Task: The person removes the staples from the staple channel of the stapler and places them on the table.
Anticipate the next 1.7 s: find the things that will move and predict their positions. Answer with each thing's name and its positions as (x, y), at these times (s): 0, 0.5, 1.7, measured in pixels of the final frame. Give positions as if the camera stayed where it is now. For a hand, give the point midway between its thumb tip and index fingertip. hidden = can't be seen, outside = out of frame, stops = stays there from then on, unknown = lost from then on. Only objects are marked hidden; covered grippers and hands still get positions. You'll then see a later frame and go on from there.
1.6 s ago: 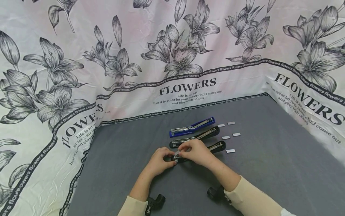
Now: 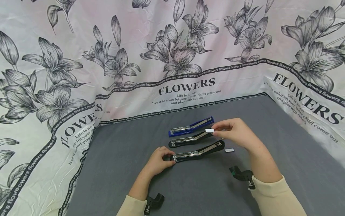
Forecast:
strip of silver staples: (210, 131) (227, 127) hidden
right hand: (215, 131) (231, 127) unknown

